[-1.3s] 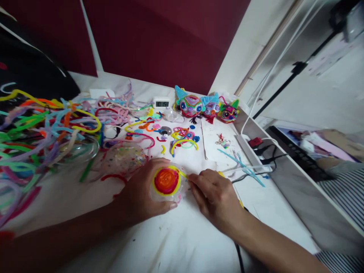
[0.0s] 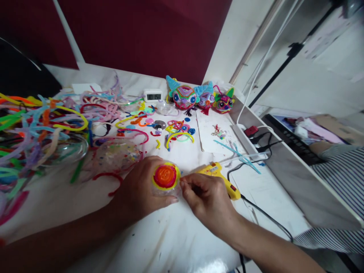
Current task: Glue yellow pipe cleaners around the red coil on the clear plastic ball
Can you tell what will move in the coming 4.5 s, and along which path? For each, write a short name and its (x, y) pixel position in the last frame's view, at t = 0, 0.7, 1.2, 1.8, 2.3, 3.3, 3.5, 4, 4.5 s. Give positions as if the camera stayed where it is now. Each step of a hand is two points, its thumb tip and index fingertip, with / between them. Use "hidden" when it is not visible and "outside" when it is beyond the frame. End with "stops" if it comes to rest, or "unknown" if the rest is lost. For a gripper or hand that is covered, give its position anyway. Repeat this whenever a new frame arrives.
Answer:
left hand: (166, 190)/(168, 167) (156, 195)/(167, 166) (159, 197)/(164, 161) (161, 197)/(165, 168) (164, 198)/(172, 168) (169, 198)/(170, 173) (168, 196)/(166, 172) (168, 198)/(171, 171) (163, 206)/(171, 172)
right hand: (185, 183)/(180, 196) (181, 189)/(172, 194) (183, 187)/(172, 184) (186, 186)/(178, 187) (184, 189)/(177, 191) (182, 192)/(176, 192) (178, 188)/(174, 181) stops

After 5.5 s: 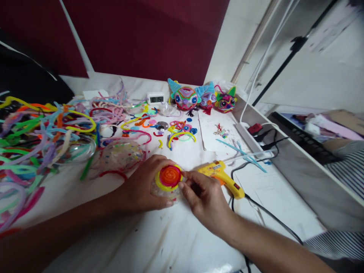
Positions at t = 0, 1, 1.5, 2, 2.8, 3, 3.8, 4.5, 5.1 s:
clear plastic ball with red coil and yellow trim: (169, 181) (168, 181) (168, 178) (165, 175) (166, 178) (166, 178) (167, 181) (166, 180) (167, 183)
yellow hot glue gun: (217, 170) (217, 170) (216, 171) (222, 166) (228, 181) (225, 182) (220, 186) stops
left hand: (171, 199)/(175, 168) (170, 199)/(174, 169) (168, 197)/(172, 163) (167, 192)/(170, 160) (168, 195)/(170, 162) (169, 196)/(170, 161) (169, 200)/(172, 163) (169, 199)/(171, 162) (170, 202)/(172, 165)
right hand: (182, 183)/(175, 184) (191, 176)/(187, 168) (220, 182)/(220, 173) (227, 181)/(228, 179) (218, 187)/(228, 181) (217, 187)/(223, 185) (212, 195)/(217, 184) stops

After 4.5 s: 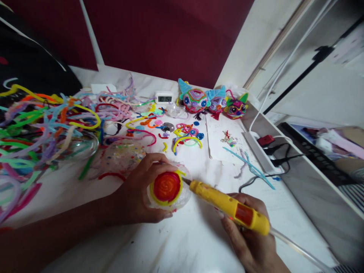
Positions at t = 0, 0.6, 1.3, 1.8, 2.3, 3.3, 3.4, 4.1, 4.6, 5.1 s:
yellow hot glue gun: (230, 207) (228, 207) (229, 210) (228, 213) (231, 183) (219, 179) stops
left hand: (169, 208)/(176, 170) (170, 212)/(177, 174) (171, 212)/(176, 174) (169, 214)/(176, 174) (166, 211)/(174, 175) (171, 209)/(176, 176) (170, 209)/(176, 176) (168, 204)/(172, 178) (164, 201)/(171, 178) (160, 195)/(169, 175)
right hand: (219, 214)/(223, 204) (218, 213)/(224, 202) (222, 216)/(225, 205) (222, 218)/(227, 208) (222, 193)/(228, 193) (184, 202)/(178, 188) (183, 202)/(177, 188) (183, 194)/(175, 189) (183, 194)/(176, 191) (185, 194)/(176, 187)

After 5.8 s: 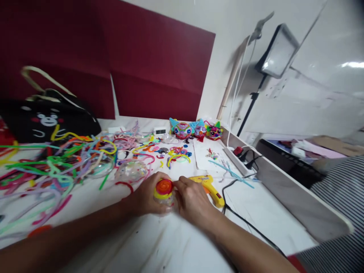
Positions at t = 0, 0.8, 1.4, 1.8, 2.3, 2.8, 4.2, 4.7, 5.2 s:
left hand: (168, 208)/(166, 182) (169, 208)/(165, 181) (167, 209)/(165, 181) (167, 210)/(165, 182) (167, 211)/(166, 182) (168, 210)/(166, 182) (168, 212)/(166, 178) (169, 215)/(166, 176) (169, 216)/(166, 177)

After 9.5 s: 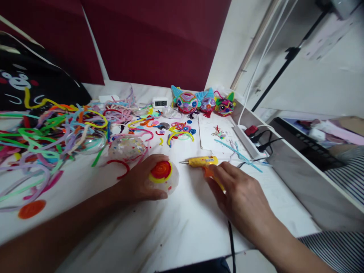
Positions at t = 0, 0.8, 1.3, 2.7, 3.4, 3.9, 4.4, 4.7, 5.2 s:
clear plastic ball with red coil and yellow trim: (163, 176) (158, 166) (159, 168) (164, 180) stops
yellow hot glue gun: (208, 164) (210, 162) (228, 140) (215, 185) (214, 185) (216, 190) (217, 193) stops
left hand: (167, 195)/(167, 160) (161, 189)/(153, 145) (163, 183)/(155, 150) (172, 209)/(168, 160) (175, 206)/(170, 160) stops
right hand: (209, 175)/(205, 175) (214, 173)/(219, 174) (224, 157)/(233, 153) (204, 202)/(203, 190) (201, 201)/(205, 188) (206, 206)/(210, 190) unknown

